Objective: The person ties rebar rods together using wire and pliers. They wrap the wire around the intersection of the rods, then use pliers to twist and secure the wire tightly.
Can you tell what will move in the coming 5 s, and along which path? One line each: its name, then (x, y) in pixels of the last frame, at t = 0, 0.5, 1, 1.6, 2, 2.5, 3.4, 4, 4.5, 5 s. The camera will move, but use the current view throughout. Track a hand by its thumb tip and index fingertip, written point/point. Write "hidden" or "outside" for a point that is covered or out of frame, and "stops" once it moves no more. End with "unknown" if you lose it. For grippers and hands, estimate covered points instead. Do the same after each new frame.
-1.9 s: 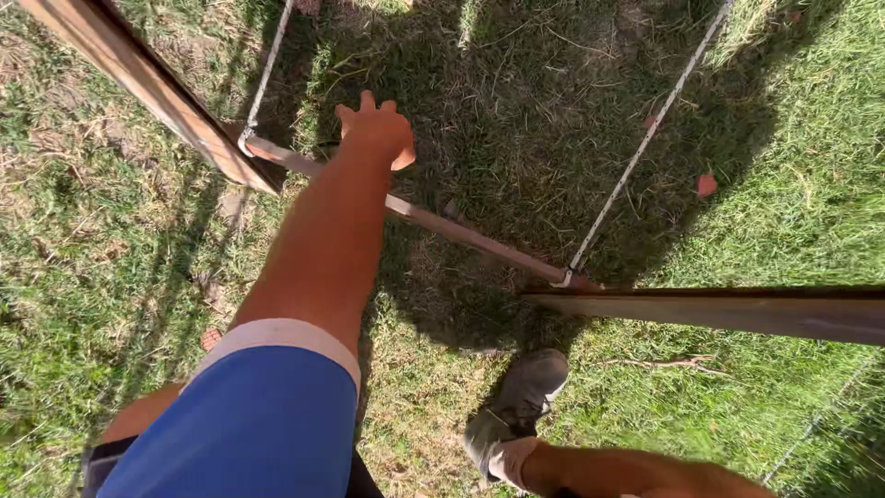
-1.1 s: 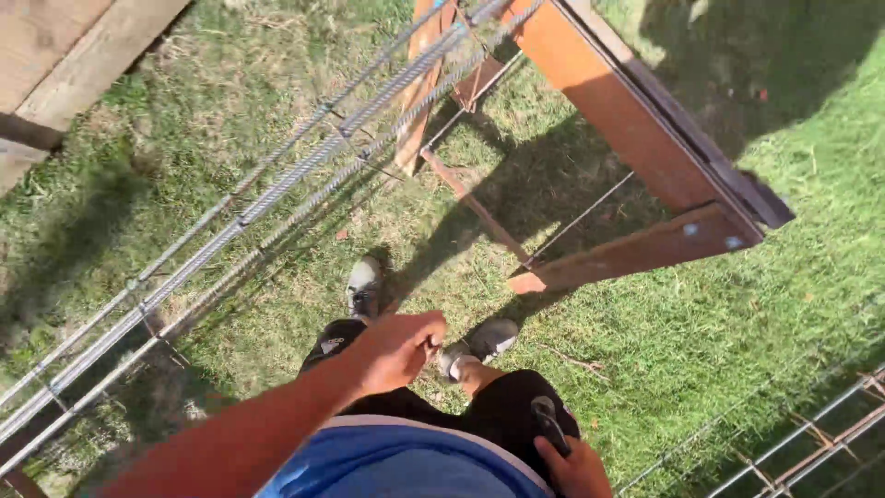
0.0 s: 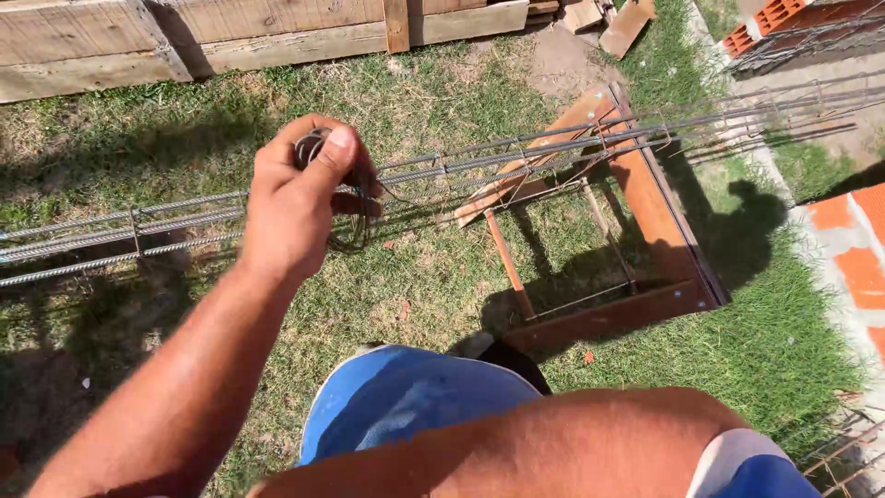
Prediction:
coil of tie wire: (346, 196) (534, 211) (565, 250) (473, 393) (460, 279) (532, 134) (530, 167) (506, 191) (458, 189) (402, 245)
left hand: (357, 138)/(360, 155) (487, 128)/(549, 146) (610, 170)/(641, 181) (528, 320)/(519, 347) (538, 224)/(540, 230) (526, 151)/(537, 154) (532, 181)/(541, 170) (502, 197)/(514, 204) (433, 203)/(444, 162) (373, 235)/(389, 197)

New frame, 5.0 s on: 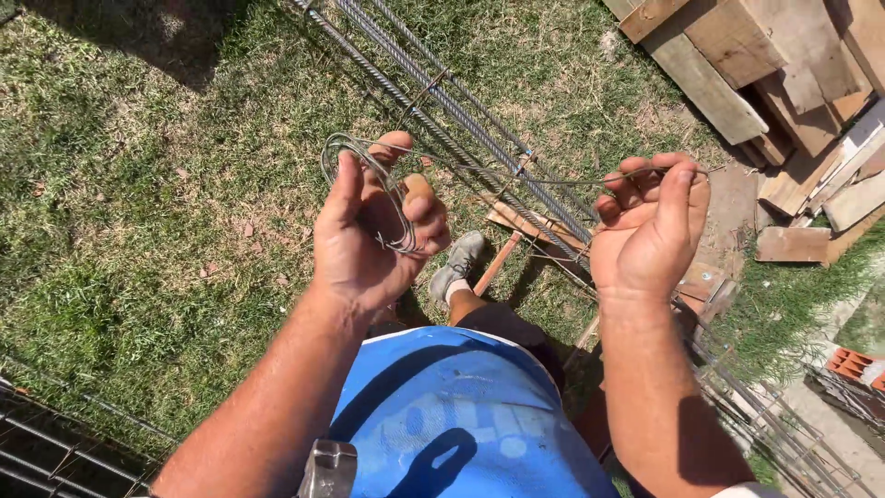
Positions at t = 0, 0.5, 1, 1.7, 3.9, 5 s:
coil of tie wire: (371, 194) (303, 270) (373, 313) hidden hidden hidden
left hand: (341, 155)/(404, 141) (308, 195)/(369, 199) (403, 284)/(433, 277) (421, 239)/(427, 233) (501, 205)/(493, 203) (505, 200)/(501, 199)
right hand: (687, 166)/(662, 167) (787, 88)/(744, 94) (636, 59)/(621, 81) (547, 173)/(542, 157) unknown

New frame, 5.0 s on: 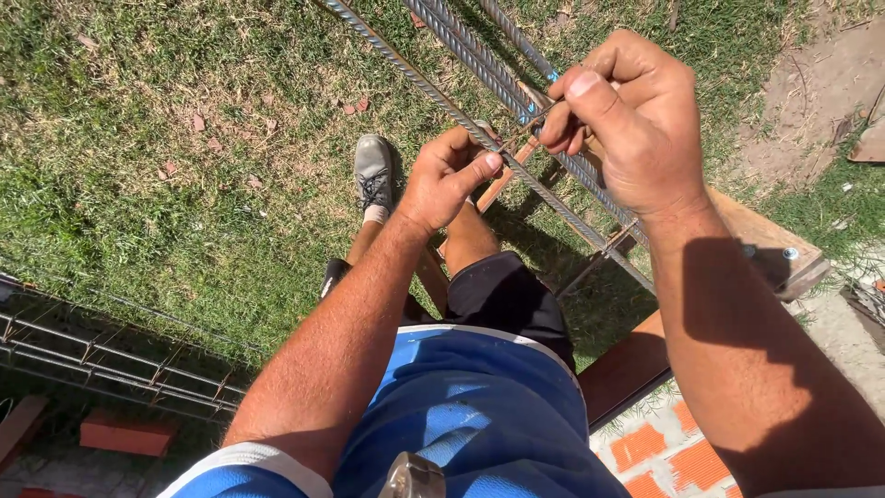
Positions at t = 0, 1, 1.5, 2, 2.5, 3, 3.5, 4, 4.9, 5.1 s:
left hand: (499, 160)/(495, 154) (496, 158)/(466, 173) (494, 157)/(470, 165) (484, 158)/(477, 154) (485, 158)/(477, 154) (486, 151)/(477, 151) (482, 151)/(476, 150) (481, 152)/(474, 152) (489, 156)/(479, 157) (488, 157)/(477, 156)
right hand: (570, 73)/(567, 92) (532, 17)/(522, 24) (565, 180)/(530, 146) (485, 208)/(483, 209) (514, 153)/(508, 154) (533, 174)/(530, 166) (525, 241)/(517, 233) (554, 172)/(531, 209) (554, 195)/(554, 188) (569, 177)/(573, 174)

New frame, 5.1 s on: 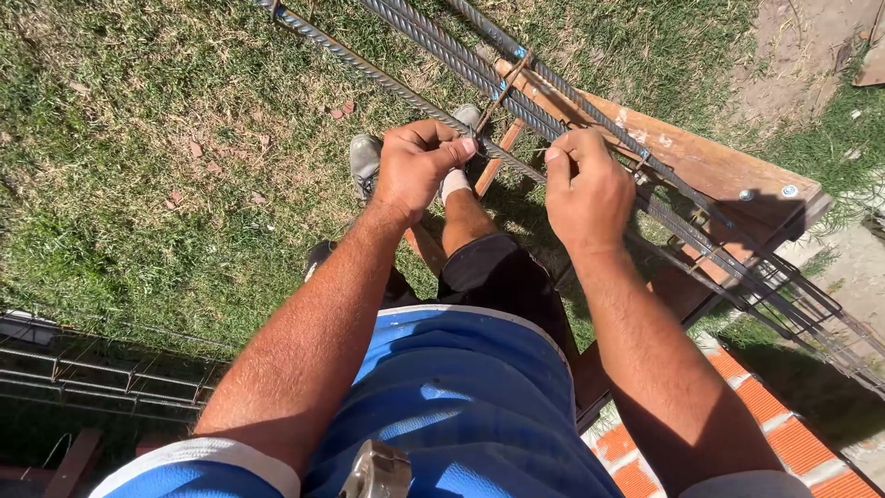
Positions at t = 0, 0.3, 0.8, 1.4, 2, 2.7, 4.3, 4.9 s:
coil of tie wire: hidden hidden hidden (337, 251) (334, 215) (308, 201) hidden hidden
left hand: (474, 144)/(464, 144) (474, 144)/(462, 148) (474, 143)/(455, 152) (478, 155)/(460, 154) (486, 151)/(459, 147) (472, 151)/(453, 152) (419, 167)/(387, 132) (452, 182)/(445, 146)
right hand: (555, 151)/(558, 148) (543, 112)/(550, 112) (508, 92)/(514, 83) (509, 113)/(515, 139) (510, 113)/(499, 129) (490, 173)/(477, 173) (478, 167)/(470, 166) (506, 29)/outside

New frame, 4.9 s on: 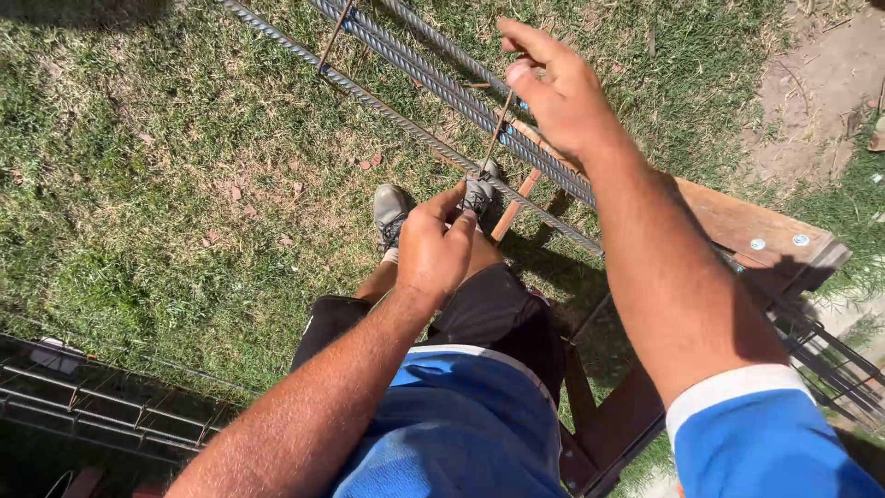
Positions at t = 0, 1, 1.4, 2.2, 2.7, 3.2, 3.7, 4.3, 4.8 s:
coil of tie wire: hidden (421, 314) (452, 330) (503, 329) (490, 311) (491, 322) (492, 334) (519, 323) (506, 313)
left hand: (469, 212)/(464, 180) (470, 207)/(469, 197) (481, 210)/(468, 188) (474, 182)/(471, 187) (470, 178)/(460, 177) (473, 160)/(472, 166) (506, 150)/(516, 113) (509, 105)/(541, 99) (515, 109)/(536, 98)
right hand: (520, 76)/(508, 34) (489, 212)/(489, 212) (478, 195)/(466, 196) (501, 205)/(491, 209) (505, 221)/(490, 198) (496, 217)/(501, 199) (490, 176)/(526, 144) (486, 187)/(519, 146) (504, 209)/(518, 177)

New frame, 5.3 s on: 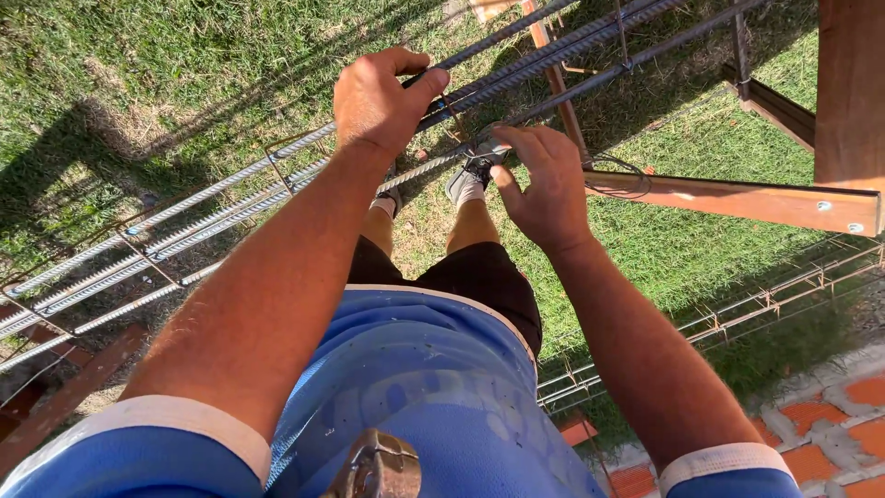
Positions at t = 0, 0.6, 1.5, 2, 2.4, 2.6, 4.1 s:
long-handled steel pliers: (378, 466) (380, 473) (566, 279) (534, 271) (521, 268) (525, 269) (523, 285)
right hand: (500, 171)/(495, 134) outside (532, 252)/(548, 290) (494, 242)/(513, 276) (481, 240)/(509, 264) (490, 235)/(513, 265) (467, 248)/(485, 270)

